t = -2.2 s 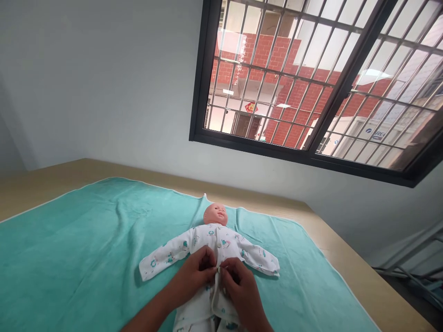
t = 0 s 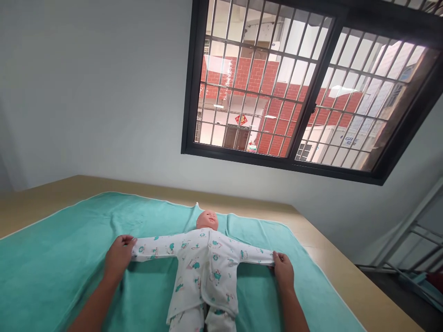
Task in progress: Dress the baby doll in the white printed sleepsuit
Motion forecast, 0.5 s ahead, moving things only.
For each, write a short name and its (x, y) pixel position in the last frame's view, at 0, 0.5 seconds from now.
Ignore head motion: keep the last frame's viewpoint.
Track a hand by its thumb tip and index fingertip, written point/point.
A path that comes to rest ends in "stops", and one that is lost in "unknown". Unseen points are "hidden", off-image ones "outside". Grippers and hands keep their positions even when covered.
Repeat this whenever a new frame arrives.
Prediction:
left hand: (134, 238)/(133, 237) (168, 242)/(169, 234)
right hand: (274, 251)/(273, 256) (247, 250)/(246, 242)

